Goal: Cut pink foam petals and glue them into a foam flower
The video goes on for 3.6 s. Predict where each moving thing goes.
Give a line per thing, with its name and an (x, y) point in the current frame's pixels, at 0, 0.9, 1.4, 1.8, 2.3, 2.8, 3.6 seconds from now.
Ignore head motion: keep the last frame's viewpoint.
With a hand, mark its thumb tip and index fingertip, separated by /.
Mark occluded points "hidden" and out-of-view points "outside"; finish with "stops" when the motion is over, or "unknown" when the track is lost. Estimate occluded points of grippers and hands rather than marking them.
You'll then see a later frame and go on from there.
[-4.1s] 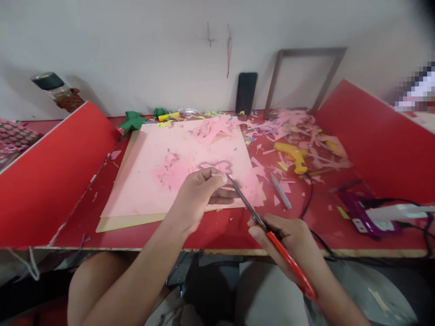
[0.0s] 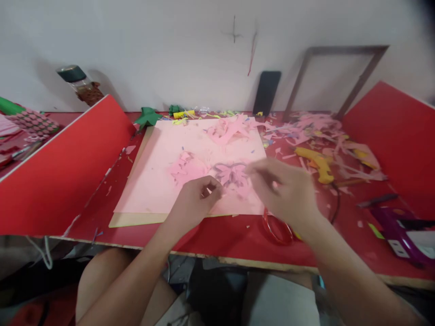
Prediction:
pink foam petal cutout: (220, 188) (225, 180) (217, 183) (231, 179) (236, 176) (234, 174) (231, 177)
left hand: (222, 189)/(221, 196) (223, 183)/(227, 179) (219, 181)/(215, 197) (221, 184)/(226, 183) (225, 185)/(231, 177) (230, 177)/(231, 178) (227, 180)/(229, 179)
right hand: (254, 185)/(246, 181) (228, 180)/(235, 189) (253, 166)/(253, 174) (250, 170)/(253, 178) (250, 169)/(252, 175) (237, 178)/(234, 174) (234, 177)/(232, 183)

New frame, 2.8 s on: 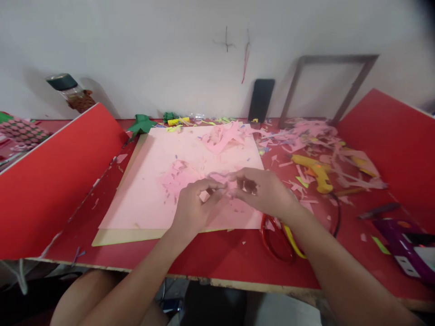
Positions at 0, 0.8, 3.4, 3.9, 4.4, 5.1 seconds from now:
pink foam petal cutout: (229, 187) (225, 189) (217, 198) (220, 194) (217, 190) (216, 184)
left hand: (224, 189)/(225, 190) (221, 192)/(224, 192) (217, 200)/(220, 200) (220, 194)/(219, 196) (218, 193)/(218, 192) (215, 186)/(215, 192)
right hand: (231, 191)/(229, 185) (229, 189)/(227, 196) unknown

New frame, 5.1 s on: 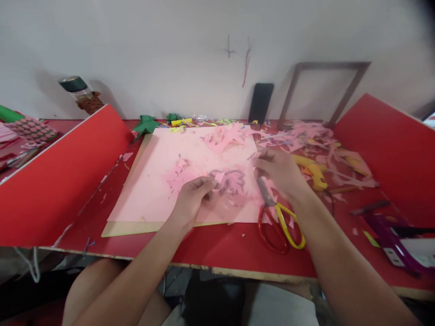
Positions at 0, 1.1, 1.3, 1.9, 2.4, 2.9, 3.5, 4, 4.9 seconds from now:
pink foam petal cutout: (217, 180) (226, 186) (226, 186) (225, 189) (227, 190) (219, 185) (218, 188) (231, 184) (230, 203)
left hand: (217, 181)/(217, 187) (224, 185)/(225, 194) (225, 185)/(225, 194) (225, 188)/(222, 191) (226, 191)/(222, 188) (222, 185)/(220, 186) (219, 187)/(215, 187) (233, 196)/(229, 195) (230, 206)/(231, 207)
right hand: (250, 162)/(253, 162) (225, 180)/(234, 183) (226, 180)/(234, 183) (284, 169)/(276, 167) (282, 171)/(276, 172) unknown

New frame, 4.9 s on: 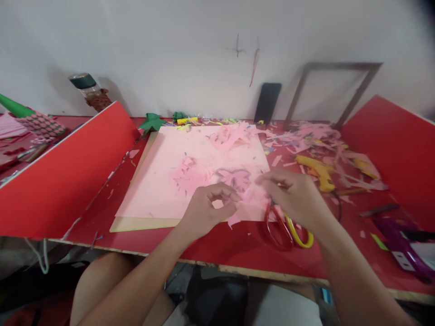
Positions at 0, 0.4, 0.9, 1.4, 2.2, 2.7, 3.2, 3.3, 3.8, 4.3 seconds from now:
pink foam petal cutout: (238, 201) (235, 192) (227, 184) (229, 179) (226, 181) stops
left hand: (238, 204)/(239, 205) (236, 200)/(235, 200) (228, 185)/(225, 187) (226, 183)/(223, 184) (224, 181)/(220, 177) (226, 181)/(221, 183) (231, 184)/(226, 187) (231, 185)/(226, 188) (226, 181)/(220, 190) (225, 181)/(222, 189)
right hand: (266, 182)/(262, 187) (281, 169)/(280, 176) (267, 163)/(265, 158) (228, 182)/(234, 182) (237, 179)/(237, 180) (235, 182)/(236, 187) (238, 183)/(240, 190) (239, 183)/(241, 189) (241, 179)/(235, 179) (235, 184)/(237, 193)

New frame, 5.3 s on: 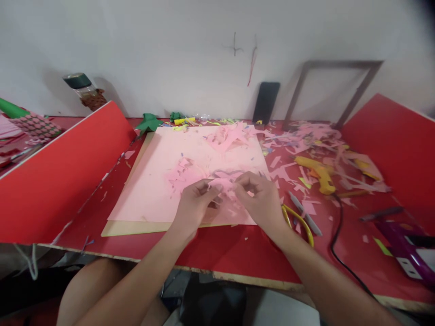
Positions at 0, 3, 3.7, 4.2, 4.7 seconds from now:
pink foam petal cutout: (223, 186) (189, 179) (189, 179) (187, 174) (180, 169)
right hand: (238, 186)/(240, 194) (299, 164)/(298, 166) (306, 199)/(307, 205) (304, 202)/(305, 208) (293, 208)/(293, 215)

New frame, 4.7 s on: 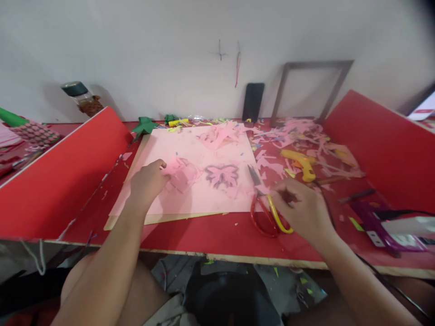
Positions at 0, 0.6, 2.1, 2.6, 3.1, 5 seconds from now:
pink foam petal cutout: (175, 168) (176, 172) (179, 177) (179, 177) (179, 177) (146, 149)
left hand: (168, 175)/(166, 169) (168, 172)/(168, 166) (225, 192)/(221, 196) (228, 192)/(222, 197) (228, 193)/(226, 194) (152, 156)/(147, 161)
right hand: (274, 193)/(274, 199) (243, 207)/(244, 212) unknown

